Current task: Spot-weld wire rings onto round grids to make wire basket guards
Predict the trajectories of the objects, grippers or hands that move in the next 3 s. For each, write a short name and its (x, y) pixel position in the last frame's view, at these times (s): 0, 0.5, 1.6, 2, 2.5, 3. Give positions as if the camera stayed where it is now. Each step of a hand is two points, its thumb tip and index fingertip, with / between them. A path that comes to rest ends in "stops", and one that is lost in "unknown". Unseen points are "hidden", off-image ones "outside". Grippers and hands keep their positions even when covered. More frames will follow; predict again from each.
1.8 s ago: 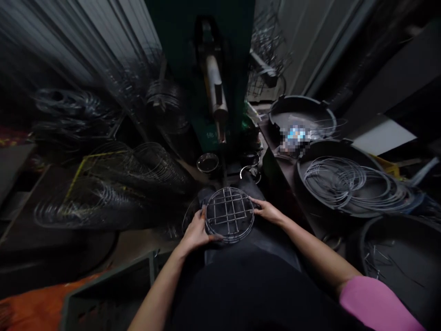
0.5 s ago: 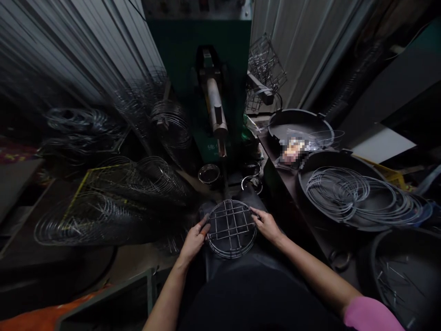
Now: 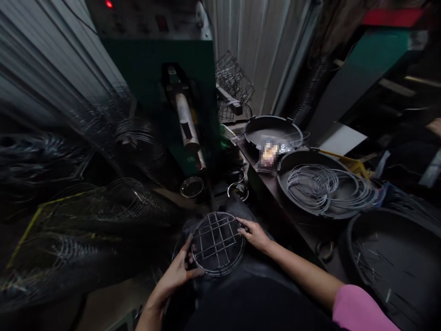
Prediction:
right hand: (239, 230)/(234, 219) (241, 229)/(239, 218) (234, 216)/(228, 210) (236, 221)/(230, 211) (237, 221)/(231, 213) (236, 223)/(231, 215)

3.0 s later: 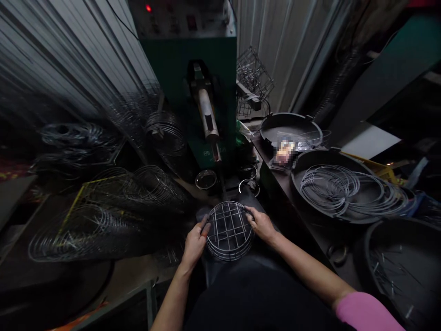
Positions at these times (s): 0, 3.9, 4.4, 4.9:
wire ring: (229, 228) (231, 228) (231, 229) (223, 236)
small metal spacer: hidden (269, 212) (269, 208) (259, 219)
left hand: (209, 224)/(209, 216) (238, 188)/(233, 186) (234, 205)/(233, 205) (218, 211)/(215, 212)
right hand: (247, 215)/(243, 207) (267, 207)/(265, 204) (266, 202)/(265, 200) (257, 217)/(256, 216)

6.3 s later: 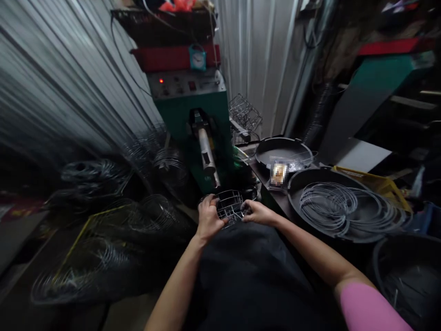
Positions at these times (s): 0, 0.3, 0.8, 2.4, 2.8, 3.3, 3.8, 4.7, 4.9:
round wire grid basket: (228, 207) (225, 211) (226, 211) (218, 198) (215, 195) (211, 191) (214, 193) (213, 197) (216, 208)
small metal spacer: (245, 210) (234, 202) (231, 211) hidden hidden hidden (247, 217) (257, 227) (251, 220)
left hand: (227, 217)/(219, 199) (227, 219)/(222, 200) (225, 218)/(220, 200) (216, 200)/(210, 187) (215, 196)/(208, 184) (215, 190)/(208, 180) (214, 189)/(207, 180) (205, 204)/(193, 193) (209, 216)/(197, 201)
right hand: (243, 220)/(240, 211) (234, 209)/(231, 205) (232, 217)/(225, 213) (220, 198)/(217, 198) (222, 192)/(219, 190) (223, 185)/(222, 185) (244, 213)/(245, 214) (256, 226)/(252, 225) (248, 223)/(244, 219)

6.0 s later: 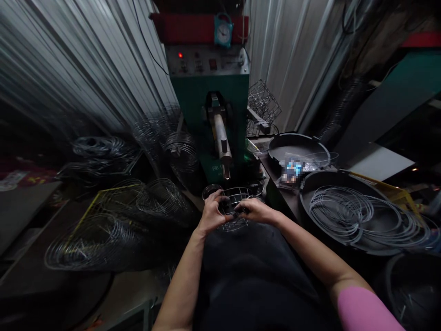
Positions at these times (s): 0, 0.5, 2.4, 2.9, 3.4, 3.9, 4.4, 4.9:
round wire grid basket: (234, 208) (232, 199) (229, 178) (228, 190) (226, 203) (232, 205) (234, 207) (232, 201)
small metal spacer: (240, 210) (237, 201) hidden hidden hidden (241, 198) (239, 211) (236, 205)
left hand: (232, 215)/(228, 199) (229, 207)/(227, 191) (225, 186)/(216, 169) unknown
right hand: (239, 215)/(233, 211) (235, 204)/(231, 203) unknown

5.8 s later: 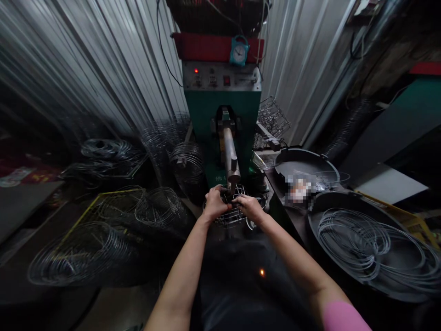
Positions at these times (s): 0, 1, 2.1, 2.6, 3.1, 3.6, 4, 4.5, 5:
round wire grid basket: (232, 207) (228, 200) (238, 229) (235, 222) (233, 211) (230, 206) (230, 202) (229, 198) (231, 224)
left hand: (231, 206)/(227, 191) (222, 209)/(204, 193) (234, 237)/(228, 208) (231, 230)/(228, 202) (230, 214)/(226, 191) (232, 204)/(224, 185) (232, 198)/(222, 180) (224, 207)/(208, 193) (228, 234)/(220, 204)
right hand: (236, 206)/(231, 204) (272, 232)/(271, 229) (241, 236)/(234, 231) (239, 229)/(234, 229) (236, 212)/(231, 212) (237, 203)/(234, 198) (256, 215)/(255, 216) (264, 245)/(262, 244) (243, 230)/(238, 220)

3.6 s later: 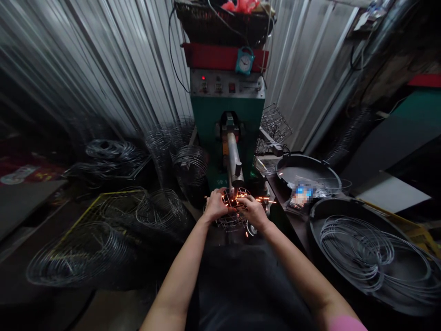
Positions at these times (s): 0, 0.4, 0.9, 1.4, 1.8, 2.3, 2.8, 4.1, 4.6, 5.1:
round wire grid basket: (232, 210) (232, 206) (231, 202) (233, 227) (235, 230) (235, 223) (235, 214) (232, 203) (230, 203) (226, 203)
small metal spacer: hidden hidden hidden hidden (242, 229) (242, 228) hidden (271, 243) hidden hidden
left hand: (234, 208)/(227, 188) (234, 202)/(225, 183) (226, 211)/(210, 196) (229, 238)/(222, 207) (234, 237)/(229, 208) (232, 231)/(229, 203) (232, 217)/(227, 193) (231, 203)/(222, 184) (230, 203)/(226, 181) (219, 212)/(208, 196)
right hand: (239, 207)/(236, 201) (258, 220)/(257, 221) (265, 251)/(263, 250) (245, 235)/(239, 224) (241, 233)/(235, 232) (241, 229)/(236, 228) (237, 214)/(233, 215) (271, 235)/(271, 235) (268, 253)/(268, 251) (266, 258)/(261, 257)

